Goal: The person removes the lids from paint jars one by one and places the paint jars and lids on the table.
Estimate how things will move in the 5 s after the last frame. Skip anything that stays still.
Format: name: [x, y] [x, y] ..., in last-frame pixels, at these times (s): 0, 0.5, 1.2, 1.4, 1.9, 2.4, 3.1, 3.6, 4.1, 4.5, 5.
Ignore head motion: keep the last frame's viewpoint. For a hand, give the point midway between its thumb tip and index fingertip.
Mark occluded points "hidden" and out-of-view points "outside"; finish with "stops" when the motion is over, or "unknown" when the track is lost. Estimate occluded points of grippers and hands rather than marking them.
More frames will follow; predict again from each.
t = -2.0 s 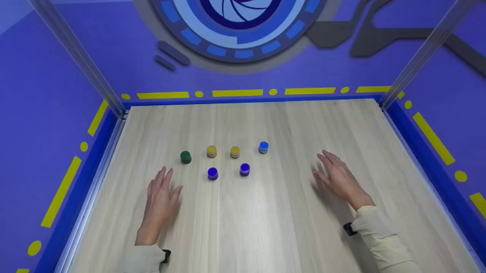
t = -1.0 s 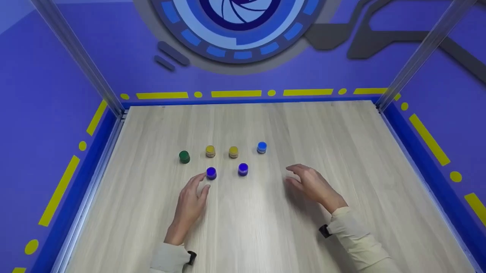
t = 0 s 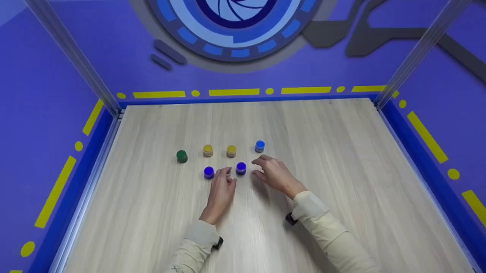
purple paint jar: [241, 170] [241, 170] [241, 171] [243, 173] [249, 179] [256, 187] [261, 197] stops
purple jar lid: [241, 166] [241, 166] [242, 169] [244, 171] [250, 176] [257, 185] [262, 195] stops
left hand: [236, 177] [241, 172] [244, 174] [247, 176] [253, 183] [258, 190] [263, 199] stops
right hand: [255, 170] [246, 167] [246, 171] [248, 173] [253, 180] [259, 188] [263, 198] [263, 199] stops

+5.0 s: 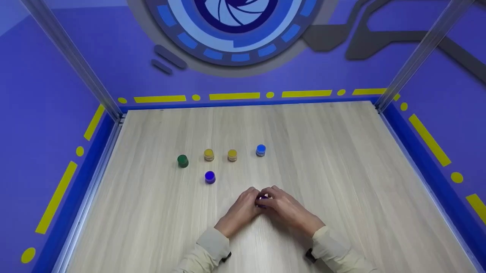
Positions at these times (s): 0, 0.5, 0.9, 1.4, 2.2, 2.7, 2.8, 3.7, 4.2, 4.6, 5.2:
right hand: [263, 207] [271, 192] [266, 198] [264, 202] [262, 207] [265, 201] [268, 197] [264, 203] stops

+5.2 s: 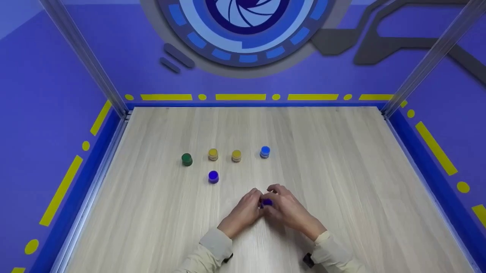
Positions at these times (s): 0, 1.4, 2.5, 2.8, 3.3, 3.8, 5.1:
right hand: [267, 204] [265, 204] [272, 196] [275, 193] [267, 203] [266, 204] [267, 200]

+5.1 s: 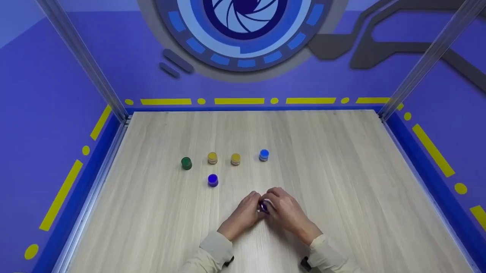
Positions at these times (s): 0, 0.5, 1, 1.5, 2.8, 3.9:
purple jar lid: [265, 206] [265, 205] [264, 206] [263, 207] [286, 190] [317, 185]
right hand: [267, 203] [264, 206] [265, 208] [265, 208] [288, 192] [321, 187]

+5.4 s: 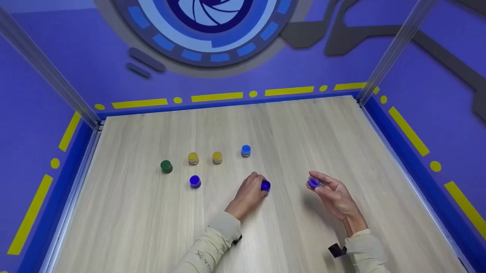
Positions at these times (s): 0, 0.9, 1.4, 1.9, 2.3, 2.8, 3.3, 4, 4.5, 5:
purple paint jar: [265, 186] [274, 169] [277, 159] [278, 156] stops
purple jar lid: [313, 183] [319, 181] [319, 181] [318, 180] [318, 176] [314, 173] [303, 169] [287, 167] [283, 168] [281, 168]
left hand: [269, 189] [277, 173] [280, 163] [281, 160] [282, 159] [281, 159] [277, 165] [259, 172] [250, 174] [245, 171]
right hand: [315, 184] [318, 184] [318, 184] [316, 184] [317, 180] [313, 175] [303, 172] [289, 170] [284, 172] [283, 172]

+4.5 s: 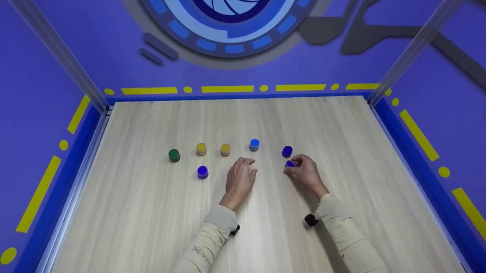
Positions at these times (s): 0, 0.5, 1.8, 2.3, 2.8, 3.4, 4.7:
light blue paint jar: [254, 145] [254, 145] [255, 144] [255, 145] [255, 151] [255, 159] [251, 178]
left hand: [258, 168] [253, 165] [258, 146] [258, 148] [258, 154] [258, 163] [256, 182]
right hand: [291, 168] [290, 168] [289, 168] [289, 169] [289, 169] [296, 168] [261, 182]

